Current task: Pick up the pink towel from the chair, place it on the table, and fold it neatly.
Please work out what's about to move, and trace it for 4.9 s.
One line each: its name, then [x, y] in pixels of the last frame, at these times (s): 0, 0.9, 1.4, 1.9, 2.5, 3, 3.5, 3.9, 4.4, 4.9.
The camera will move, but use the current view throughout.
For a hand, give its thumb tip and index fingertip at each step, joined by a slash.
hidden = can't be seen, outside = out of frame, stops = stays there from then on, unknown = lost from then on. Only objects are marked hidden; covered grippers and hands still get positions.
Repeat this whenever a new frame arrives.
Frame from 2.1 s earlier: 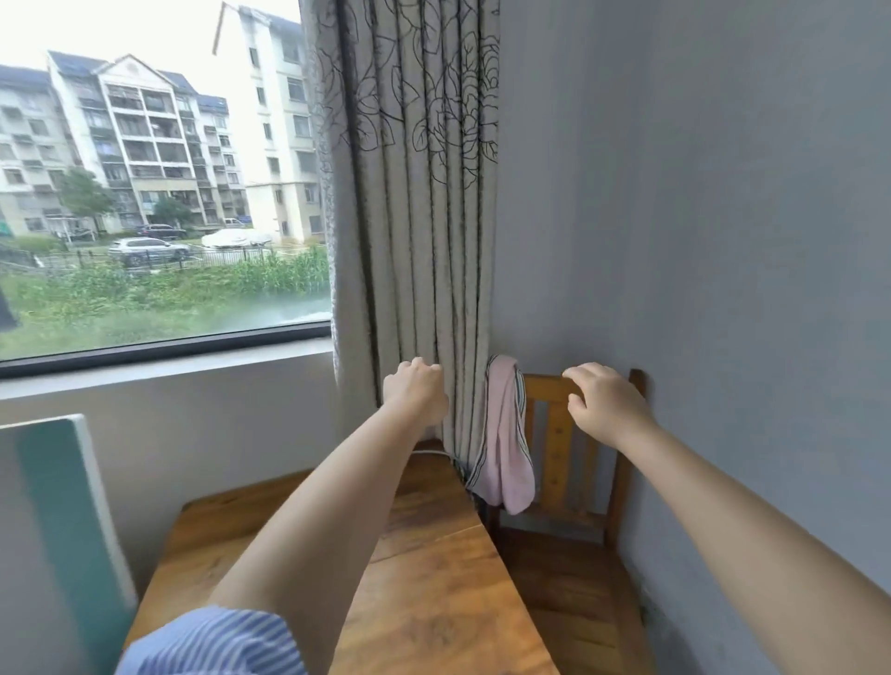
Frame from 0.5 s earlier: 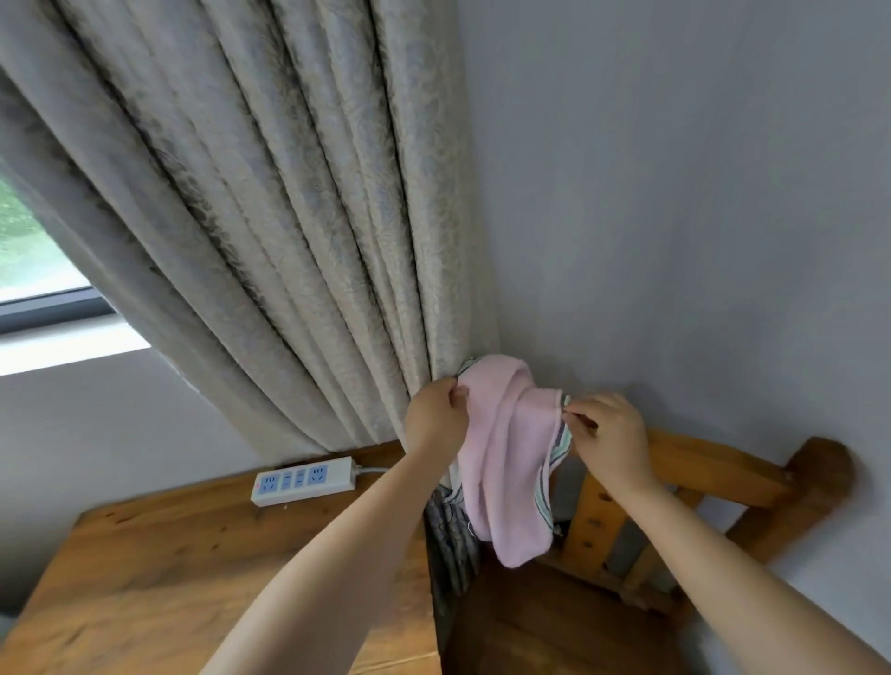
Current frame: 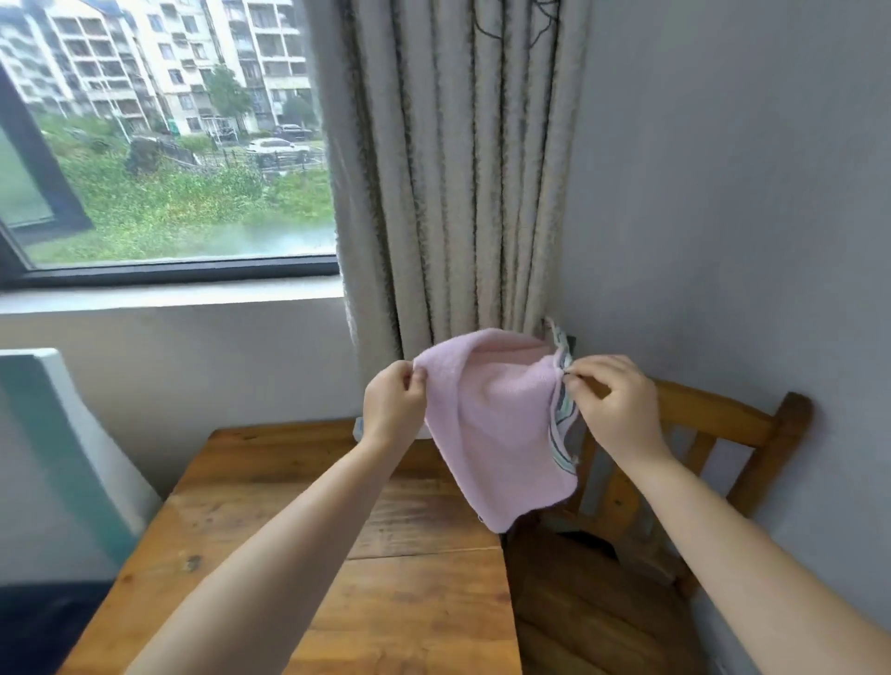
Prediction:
pink towel with striped edges: [498, 418] outside outside outside [250, 660] [192, 387] [262, 595] outside outside outside
left hand: [414, 364]/[418, 394] [40, 669]/[48, 663] outside/[108, 673] outside [67, 564]/[76, 567] [19, 406]/[7, 417] [77, 666]/[97, 651] outside [118, 616]/[133, 622] [160, 572]/[159, 583]
right hand: [570, 378]/[564, 374] [296, 571]/[290, 572] [313, 581]/[334, 576] [285, 624]/[292, 603] [292, 503]/[282, 505] [260, 376]/[243, 380] [304, 672]/[297, 674] outside [306, 583]/[315, 584] [327, 535]/[330, 539]

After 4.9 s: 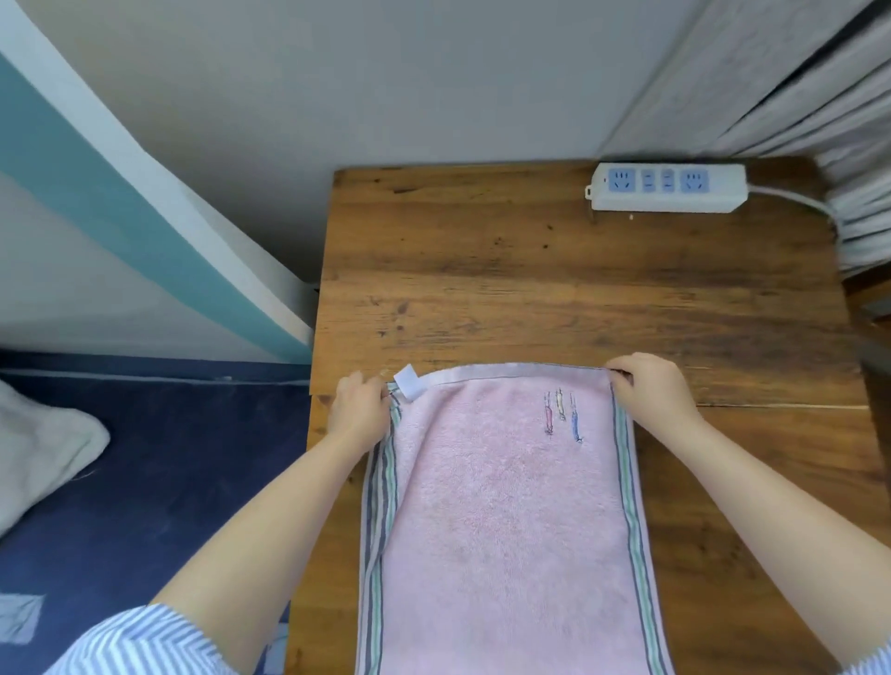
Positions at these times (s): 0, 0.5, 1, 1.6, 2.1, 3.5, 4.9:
pink towel with striped edges: [508, 522] [509, 515] [502, 539] [550, 288] [531, 525] [486, 535] [485, 455]
left hand: [378, 387]/[376, 394] [386, 386]/[385, 396] [336, 388]/[354, 378] [88, 334]/[125, 274] outside/[39, 275] [340, 647]/[331, 674] [350, 392]/[337, 400]
right hand: [619, 368]/[608, 366] [609, 385]/[603, 396] [633, 413]/[639, 418] outside outside [671, 667]/[677, 669] [594, 372]/[603, 364]

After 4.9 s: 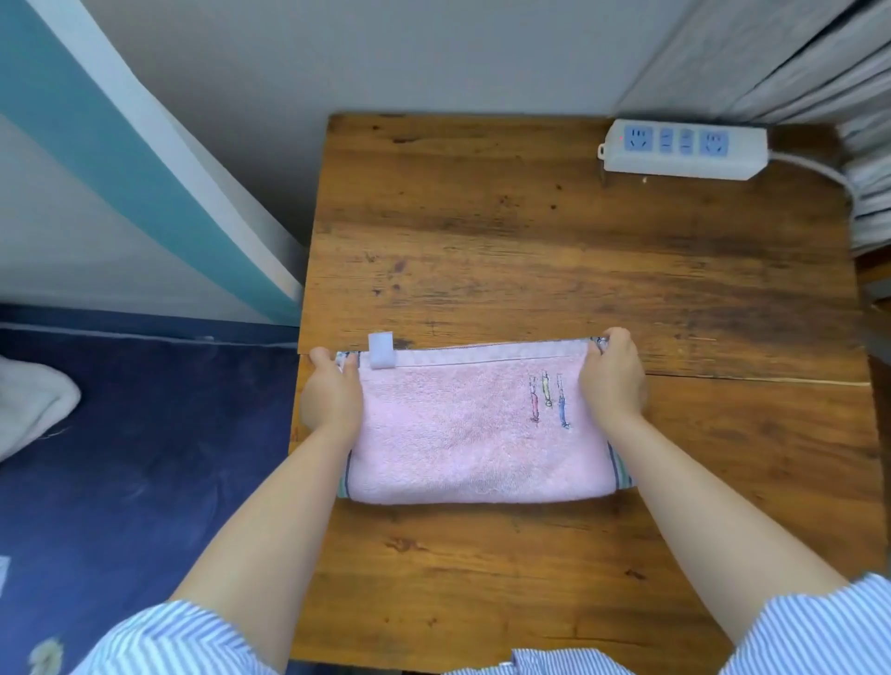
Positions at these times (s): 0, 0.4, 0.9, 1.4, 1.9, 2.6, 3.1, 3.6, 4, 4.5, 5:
pink towel with striped edges: [480, 425] [475, 419] [475, 419] [481, 421] [514, 435] [499, 449] [487, 435] [470, 435] stops
left hand: [342, 353]/[328, 361] [421, 457]/[414, 431] [415, 463]/[393, 403] [464, 421]/[466, 372] [593, 369]/[603, 339] [428, 367]/[434, 361] [344, 404]/[376, 406] [451, 456]/[444, 416] [450, 451]/[422, 401] [473, 501]/[460, 459] [517, 543]/[483, 485]
right hand: [599, 341]/[607, 335] [500, 439]/[506, 398] [550, 452]/[569, 409] [593, 481]/[635, 454] [616, 469]/[614, 461] [539, 520]/[532, 514] [473, 529]/[458, 522] [530, 414]/[524, 386] [480, 411]/[476, 367] [535, 467]/[520, 440] [559, 459]/[543, 464]

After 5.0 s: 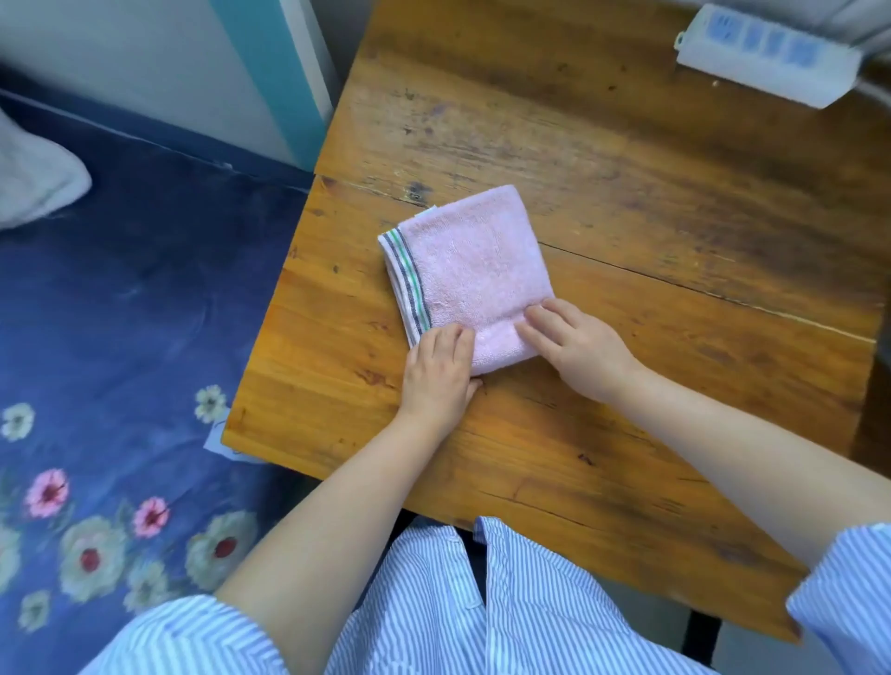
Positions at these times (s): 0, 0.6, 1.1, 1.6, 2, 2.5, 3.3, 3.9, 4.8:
pink towel with striped edges: [469, 278] [371, 331] outside outside outside outside outside outside outside
left hand: [484, 405]/[466, 334] [311, 417]/[323, 375] outside outside outside outside outside outside outside
right hand: [549, 314]/[530, 328] [450, 354]/[435, 346] outside outside outside outside outside outside outside

